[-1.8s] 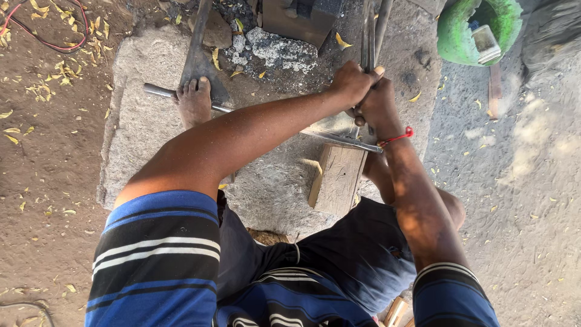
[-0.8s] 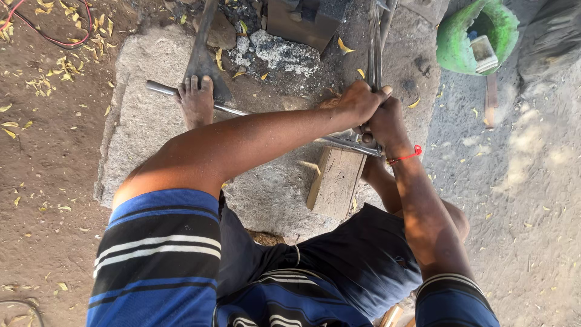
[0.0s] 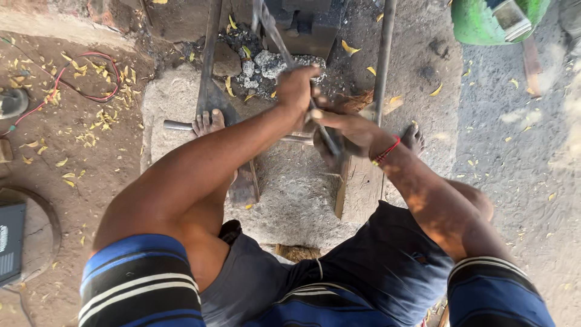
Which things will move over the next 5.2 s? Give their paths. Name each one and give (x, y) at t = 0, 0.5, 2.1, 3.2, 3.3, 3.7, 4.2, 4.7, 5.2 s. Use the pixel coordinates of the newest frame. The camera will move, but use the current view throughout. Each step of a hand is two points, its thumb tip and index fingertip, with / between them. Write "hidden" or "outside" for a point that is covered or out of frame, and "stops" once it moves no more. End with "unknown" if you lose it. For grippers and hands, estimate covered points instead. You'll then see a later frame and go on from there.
long metal tongs: (287, 56) (293, 52) hidden (305, 23) (304, 23) (302, 26) (309, 36) (312, 42) (306, 45)
pointed flat metal blade: (257, 11) (271, 15) hidden hidden hidden hidden hidden hidden outside
left hand: (320, 68)/(325, 75) (317, 72)/(311, 86) outside (319, 57)/(316, 77) (317, 58)/(314, 75) (322, 56)/(315, 73) (330, 67)/(325, 84) (334, 74)/(327, 88) (325, 82)/(322, 94)

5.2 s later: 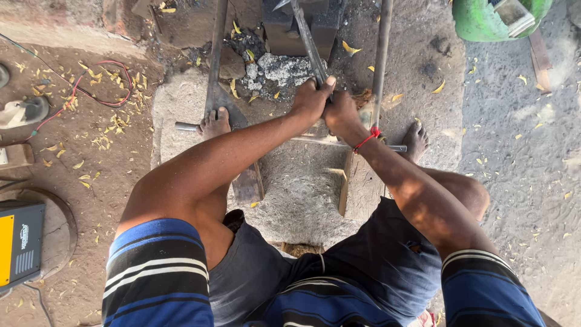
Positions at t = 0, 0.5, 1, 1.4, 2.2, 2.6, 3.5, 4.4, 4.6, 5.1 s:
long metal tongs: (310, 47) (303, 54) (301, 55) (301, 59) (298, 79) (303, 73) (309, 30) (321, 40) (320, 45) (312, 52)
pointed flat metal blade: (283, 4) (282, 7) (283, 8) (284, 10) (291, 17) (291, 13) outside (282, 1) (283, 5) (279, 10)
left hand: (330, 82)/(328, 94) (323, 91)/(319, 104) (319, 91)/(316, 106) (318, 94)/(314, 110) (321, 114)/(312, 127) (329, 107)/(321, 120) (334, 60)/(329, 76) (345, 64)/(339, 81) (344, 69)/(339, 87) (336, 80)/(332, 94)
right hand: (325, 106)/(327, 111) (314, 112)/(315, 117) (310, 114)/(311, 120) (307, 117)/(308, 125) (307, 134)/(307, 136) (316, 130)/(317, 137) (329, 85)/(331, 95) (334, 89)/(338, 100) (335, 94)/(338, 103) (328, 103)/(331, 110)

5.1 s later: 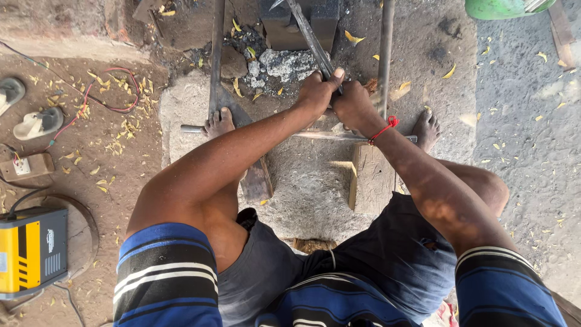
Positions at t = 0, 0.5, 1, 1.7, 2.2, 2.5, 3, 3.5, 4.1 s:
long metal tongs: (314, 45) (315, 48) (307, 52) (297, 58) (295, 70) (301, 53) (308, 43) (312, 32) (322, 23)
left hand: (340, 72)/(337, 88) (338, 78)/(335, 91) (327, 86)/(323, 99) (314, 94)/(308, 106) (315, 104)/(309, 115) (322, 86)/(315, 97) (328, 74)/(324, 85) (337, 61)/(330, 75) (344, 41)/(340, 59)
right hand: (333, 97)/(337, 104) (326, 102)/(330, 105) (316, 109)/(320, 119) (294, 120)/(302, 121) (298, 128)/(302, 131) (307, 106)/(310, 119) (314, 96)/(318, 107) (324, 84)/(327, 93) (334, 67)/(335, 74)

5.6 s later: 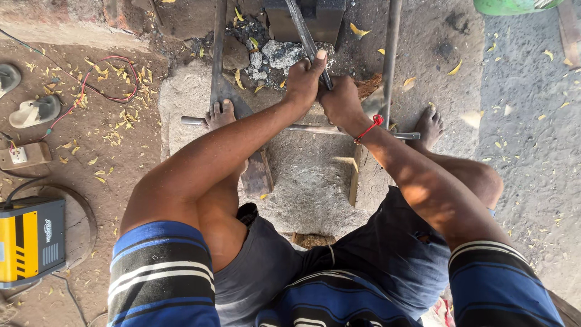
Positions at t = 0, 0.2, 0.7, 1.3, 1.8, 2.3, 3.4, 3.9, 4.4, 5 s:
long metal tongs: (306, 38) (303, 43) (297, 47) (291, 55) (290, 72) (306, 51) (300, 73) (305, 55) (306, 46) (312, 41)
pointed flat metal blade: hidden hidden (270, 2) (267, 6) (277, 17) hidden (286, 18) (280, 7) hidden hidden
left hand: (323, 53)/(318, 74) (320, 60)/(310, 82) (312, 69)/(303, 91) (308, 78)/(299, 102) (306, 99)/(299, 118) (318, 72)/(313, 91) (319, 99)/(311, 118) (321, 75)/(312, 96) (320, 64)/(313, 86) (324, 54)/(315, 77)
right hand: (318, 86)/(323, 99) (314, 93)/(317, 103) (309, 100)/(310, 109) (303, 113)/(301, 115) (301, 133)/(300, 131) (312, 106)/(310, 115) (310, 131)/(310, 131) (311, 108)/(310, 114) (311, 97)/(312, 104) (313, 89)/(314, 99)

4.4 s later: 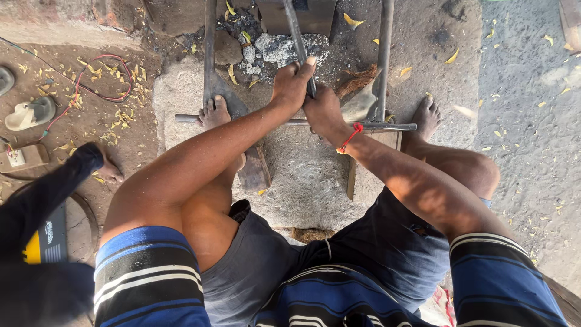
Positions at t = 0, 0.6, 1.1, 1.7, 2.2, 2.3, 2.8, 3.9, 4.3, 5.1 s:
long metal tongs: (298, 42) (303, 36) (305, 31) (303, 23) (301, 12) (300, 12) (294, 23) (283, 53) (290, 65) (302, 32)
pointed flat metal blade: hidden hidden hidden hidden hidden hidden hidden (252, 4) (269, 7) hidden
left hand: (312, 59)/(306, 81) (316, 49)/(309, 73) (317, 44)/(311, 68) (316, 33)/(313, 58) (313, 9)/(313, 34) (313, 10)/(313, 36) (309, 29)/(308, 54) (301, 72)/(296, 95) (307, 85)/(301, 107) (316, 42)/(309, 67)
right hand: (305, 93)/(306, 100) (306, 85)/(308, 95) (311, 81)/(310, 91) (313, 72)/(314, 80) (315, 54)/(317, 60) (314, 55)/(316, 59) (311, 71)/(313, 77) (295, 111)/(300, 118) (298, 121)/(300, 124) (310, 84)/(312, 91)

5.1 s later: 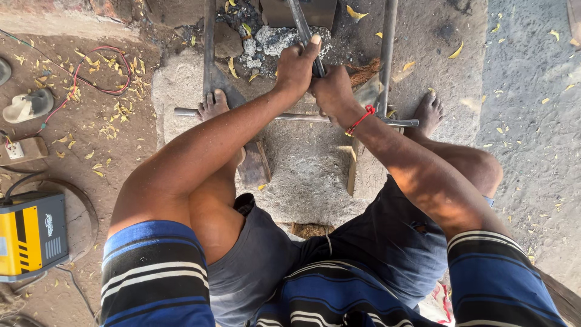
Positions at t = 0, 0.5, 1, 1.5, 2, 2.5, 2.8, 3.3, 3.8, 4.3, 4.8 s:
long metal tongs: (303, 29) (307, 19) (307, 12) (318, 16) (316, 20) (313, 27) (311, 27) (311, 31) (302, 37) (308, 68) (408, 62)
left hand: (317, 39)/(310, 65) (322, 26)/(316, 54) (317, 8)/(316, 36) (331, 14)/(327, 42) (330, 24)/(324, 53) (331, 34)/(323, 61) (330, 39)/(323, 65) (329, 41)/(322, 68) (324, 58)/(318, 80) (302, 123)/(284, 131) (253, 221)/(257, 177)
right hand: (310, 83)/(313, 90) (317, 68)/(319, 76) (316, 53)/(321, 56) (322, 61)/(328, 66) (321, 70)/(330, 74) (321, 79)/(330, 83) (321, 82)/(329, 87) (320, 86)/(329, 90) (315, 98)/(324, 101) (323, 118)/(329, 123) (401, 97)/(406, 94)

